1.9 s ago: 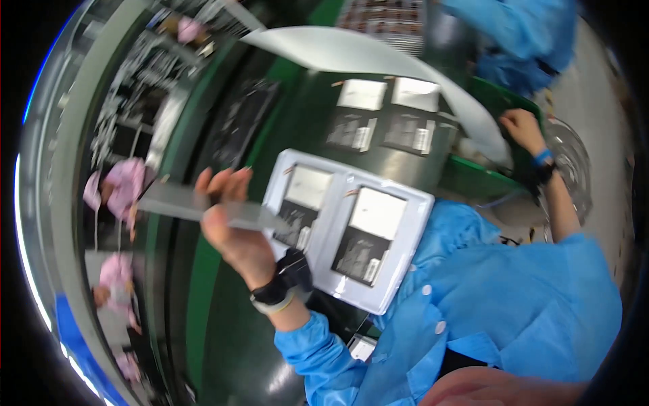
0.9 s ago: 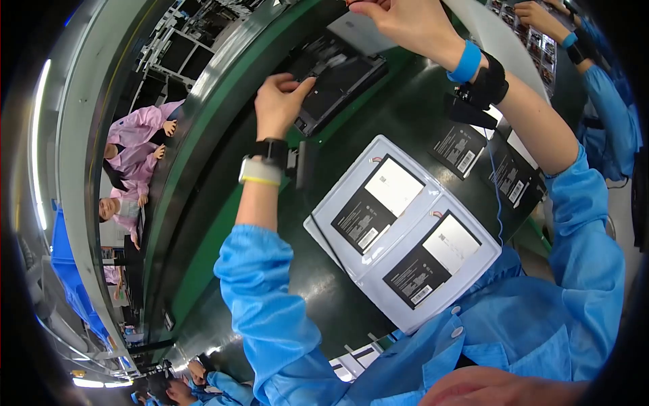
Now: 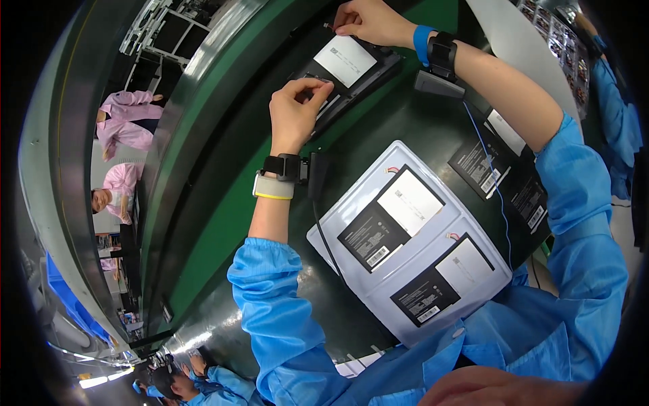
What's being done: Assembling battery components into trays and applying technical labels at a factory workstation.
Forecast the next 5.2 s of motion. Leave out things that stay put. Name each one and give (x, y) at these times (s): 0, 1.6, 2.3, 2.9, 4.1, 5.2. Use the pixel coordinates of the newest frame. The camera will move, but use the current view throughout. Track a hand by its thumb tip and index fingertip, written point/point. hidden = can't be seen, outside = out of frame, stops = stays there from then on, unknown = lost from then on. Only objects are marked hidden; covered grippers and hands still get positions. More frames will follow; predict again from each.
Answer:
black and white battery with barcode label: (332, 73) (330, 97) (326, 101) (316, 102) (313, 109) (248, 162)
black tablet chassis: (337, 79) (326, 94) (317, 97) (311, 96) (310, 102) (249, 151)
left hand: (327, 87)/(322, 86) (313, 152)/(285, 104) (325, 143)/(298, 105) (329, 132)/(296, 104) (268, 167)/(271, 150) (257, 196)/(262, 182)
right hand: (342, 30)/(343, 25) (374, 94)/(338, 49) (364, 105)/(336, 61) (346, 124)/(318, 87) (352, 106)/(331, 60) (474, 304)/(449, 271)

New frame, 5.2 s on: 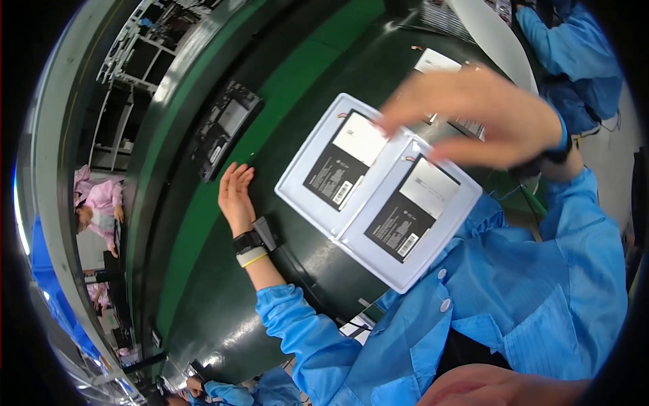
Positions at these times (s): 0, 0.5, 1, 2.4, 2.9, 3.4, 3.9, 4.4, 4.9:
left hand: (232, 174)/(236, 163) (287, 164)/(285, 151) (247, 172)/(254, 156) (256, 169)/(260, 154) (261, 162)/(266, 147) (261, 161)/(266, 146) (261, 162)/(266, 148) stops
right hand: (428, 161)/(385, 123) (455, 230)/(428, 184) (375, 155)/(358, 138) (376, 153)/(345, 128) (383, 152)/(356, 136) (384, 154)/(351, 136) (382, 152)/(350, 132) (378, 155)/(347, 135) (379, 158)/(350, 136)

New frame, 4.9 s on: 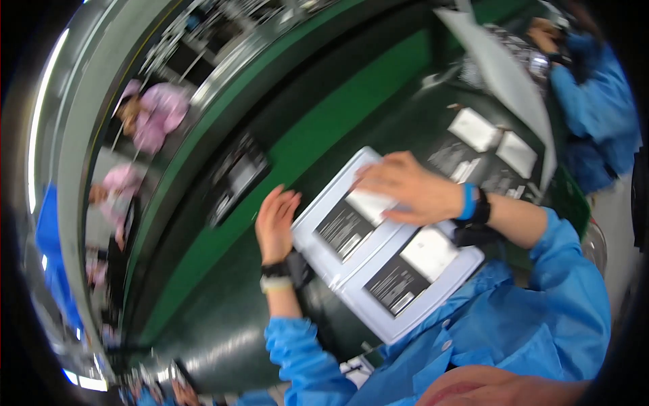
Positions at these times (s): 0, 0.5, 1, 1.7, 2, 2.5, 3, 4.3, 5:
white tray with two labeled batteries: (381, 246) (381, 246) (381, 246) (377, 251) (373, 257) (370, 287) (362, 356) outside outside
left hand: (272, 203)/(278, 188) (264, 206)/(270, 193) (264, 205)/(269, 191) (228, 255)/(231, 238) (260, 384)/(265, 375) (372, 360)/(375, 357) (387, 400)/(388, 389) outside outside
right hand: (387, 216)/(362, 193) (383, 224)/(358, 201) (377, 221)/(355, 195) (400, 214)/(371, 205) (427, 225)/(405, 200) (430, 246)/(403, 240) (395, 309)/(363, 308) (324, 397)/(302, 396) outside

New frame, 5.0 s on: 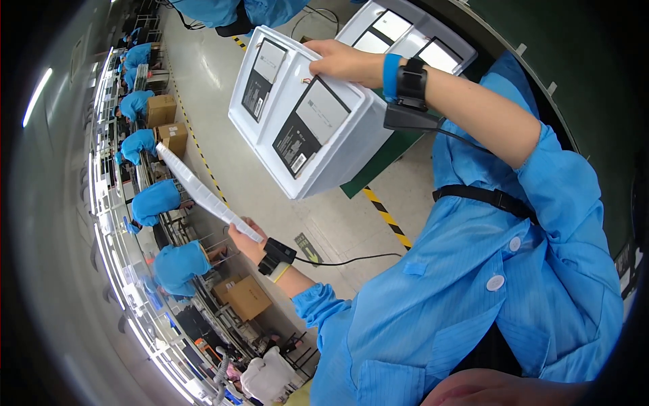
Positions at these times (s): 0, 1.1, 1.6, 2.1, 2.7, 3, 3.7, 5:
white tray with two labeled batteries: (292, 101) (278, 109) stops
empty white plastic tray: (206, 193) (223, 177) (213, 228) (254, 228) (372, 206) hidden hidden hidden
white tray with two silver batteries: (408, 43) (408, 43) (408, 43) (408, 43) (408, 43) (408, 43) (408, 43) (390, 50)
left hand: (228, 222)/(234, 219) (242, 220)/(245, 212) (254, 222)/(258, 206) (286, 233)/(290, 223) (352, 216)/(360, 218) (367, 186)/(374, 187) (397, 158)/(399, 159) (372, 78)/(352, 70)
right hand: (306, 70)/(292, 60) (297, 70)/(298, 61) (315, 82)/(312, 71) (316, 88)/(311, 76) (323, 83)/(336, 77) (405, 85)/(398, 81) (566, 200)/(548, 174) (558, 172)/(542, 156)

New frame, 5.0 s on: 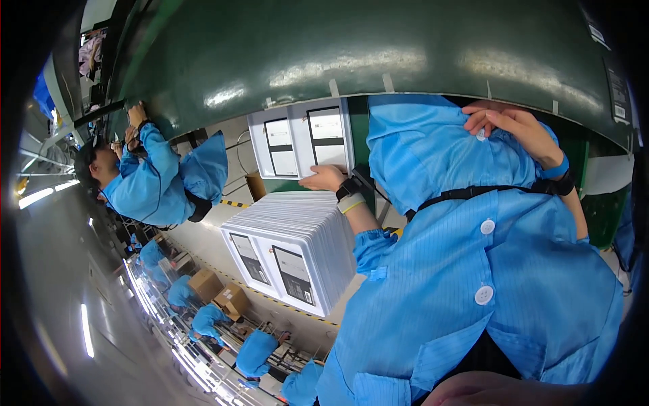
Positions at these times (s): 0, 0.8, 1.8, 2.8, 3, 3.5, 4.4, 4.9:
white tray with two silver batteries: (301, 140) (295, 148) (333, 224) outside stops
silver battery with black border: (281, 147) (281, 147) (281, 217) outside stops
left hand: (312, 170)/(296, 177) (306, 183)/(300, 185) (323, 277)/(308, 259) unknown
right hand: (490, 114)/(466, 111) (492, 101)/(470, 111) (434, 208)/(393, 165) unknown

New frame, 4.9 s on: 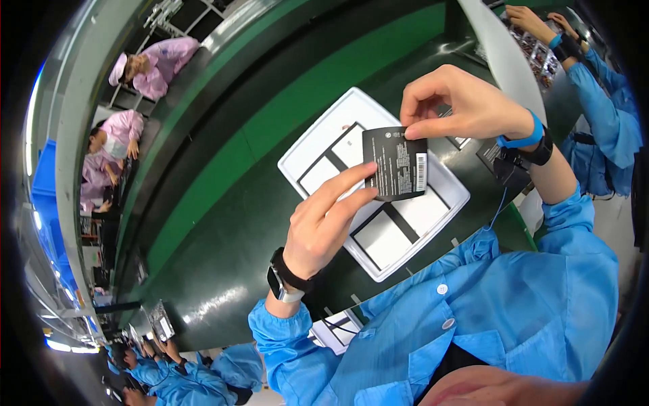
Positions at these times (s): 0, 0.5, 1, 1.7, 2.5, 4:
silver battery with black border: (335, 162) (344, 169) (355, 158) stops
black barcode label: (394, 162) (387, 142) (380, 131) (361, 154) (360, 171) (356, 172)
left hand: (361, 198)/(369, 187) (336, 204)/(307, 165) (350, 194)/(326, 157) (346, 216)/(331, 187) (346, 217)/(328, 188) (346, 218)/(339, 188)
right hand: (410, 137)/(415, 131) (397, 132)/(400, 131) (392, 122)/(392, 122) (366, 149)/(371, 149) (365, 160)/(370, 161) (364, 162)/(370, 164)

